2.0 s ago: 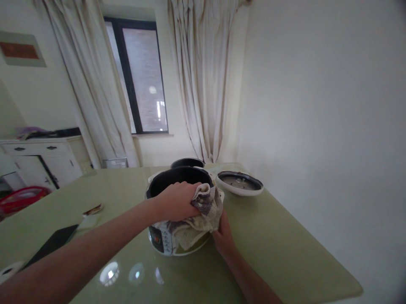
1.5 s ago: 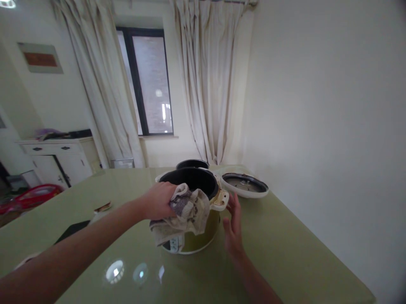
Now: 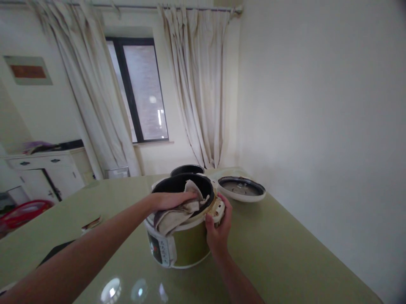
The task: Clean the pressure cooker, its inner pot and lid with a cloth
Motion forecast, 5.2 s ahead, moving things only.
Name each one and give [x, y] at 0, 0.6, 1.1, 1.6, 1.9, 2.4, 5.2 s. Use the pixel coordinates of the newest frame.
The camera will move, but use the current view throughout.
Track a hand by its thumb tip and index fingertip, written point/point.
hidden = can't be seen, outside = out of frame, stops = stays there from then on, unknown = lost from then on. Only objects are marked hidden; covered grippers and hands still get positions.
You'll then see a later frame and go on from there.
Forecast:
beige and purple cloth: [181, 211] [204, 198] [177, 201] [174, 214] [197, 201] [166, 206] [195, 187]
left hand: [199, 198]/[196, 205] [201, 197]/[203, 192] [179, 190]/[181, 193] [178, 223]/[180, 219] [197, 196]/[199, 194] [165, 205]/[168, 201] [197, 187]/[191, 181]
right hand: [209, 213]/[221, 196] [208, 217]/[219, 197] [207, 217]/[220, 198] [207, 215]/[218, 197] [208, 215]/[218, 197] [208, 214]/[218, 196] [215, 225]/[220, 209]

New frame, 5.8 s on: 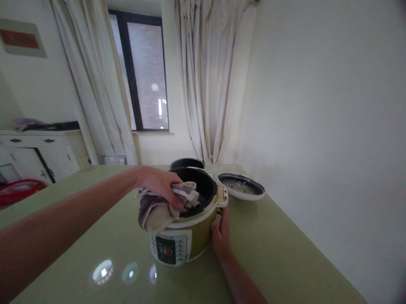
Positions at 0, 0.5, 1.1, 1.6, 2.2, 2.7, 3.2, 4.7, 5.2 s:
beige and purple cloth: [166, 207] [175, 209] [179, 211] [201, 197] [180, 207] [204, 192] [185, 194] [172, 174] [205, 175]
left hand: [181, 213]/[182, 205] [188, 220]/[188, 211] [195, 213]/[192, 205] [216, 201]/[212, 193] [182, 224]/[190, 205] [204, 193]/[205, 184] [187, 187]/[190, 192] [172, 170]/[172, 168] [212, 171]/[208, 168]

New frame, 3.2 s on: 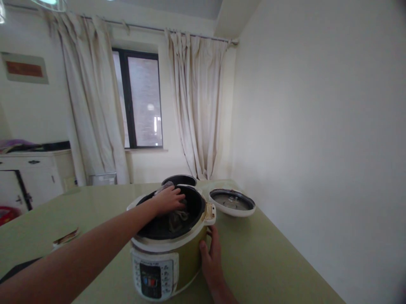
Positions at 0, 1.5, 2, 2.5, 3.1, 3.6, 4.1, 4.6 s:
beige and purple cloth: [176, 213] [163, 193] [195, 192] [181, 224] [160, 198] [192, 195] [172, 218] [161, 195]
left hand: [178, 206]/[181, 210] [162, 189]/[163, 186] [202, 187]/[199, 184] [181, 228]/[187, 224] [155, 191]/[164, 189] [197, 193]/[198, 189] [175, 227]/[184, 222] [153, 188]/[163, 187]

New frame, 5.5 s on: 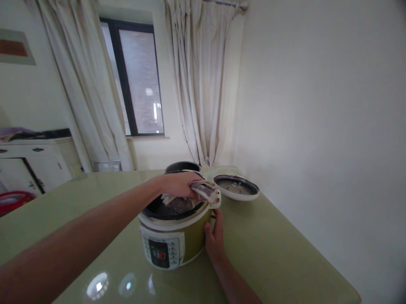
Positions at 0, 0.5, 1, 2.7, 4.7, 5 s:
beige and purple cloth: [193, 196] [163, 186] [196, 176] hidden [195, 190] [167, 205]
left hand: [197, 200]/[202, 196] [156, 181]/[166, 181] [199, 172]/[198, 170] unknown

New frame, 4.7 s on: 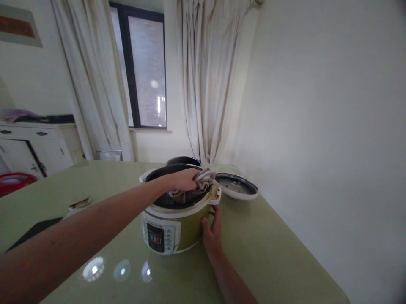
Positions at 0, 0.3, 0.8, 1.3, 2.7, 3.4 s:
beige and purple cloth: [195, 185] [167, 197] [187, 177] [188, 199] [170, 183] [183, 164]
green and white pressure cooker: [176, 212] [176, 211] [176, 212] [175, 211] [169, 216] [169, 216]
left hand: [194, 188]/[204, 185] [157, 196]/[163, 200] [184, 175]/[186, 171] [180, 198]/[186, 202] [178, 178]/[179, 176] [177, 173]/[173, 153]
right hand: [206, 217]/[212, 203] [206, 216]/[212, 202] [205, 216]/[212, 203] [206, 217]/[212, 203] [170, 192]/[168, 159] [183, 176]/[192, 141]

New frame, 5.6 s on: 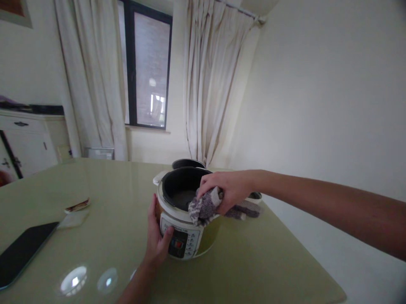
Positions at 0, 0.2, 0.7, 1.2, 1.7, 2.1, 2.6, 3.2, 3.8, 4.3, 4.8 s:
beige and purple cloth: [211, 206] [185, 210] [181, 169] [225, 181] [201, 209] [198, 208] [183, 171] [202, 187] [209, 195] [206, 198] [200, 203]
right hand: [216, 212]/[197, 205] [179, 213]/[166, 198] [175, 166]/[176, 158] [217, 178]/[217, 176] [195, 207]/[188, 197] [192, 212]/[184, 196] [176, 167]/[176, 157] [191, 185]/[189, 185] [202, 194]/[200, 191] unknown

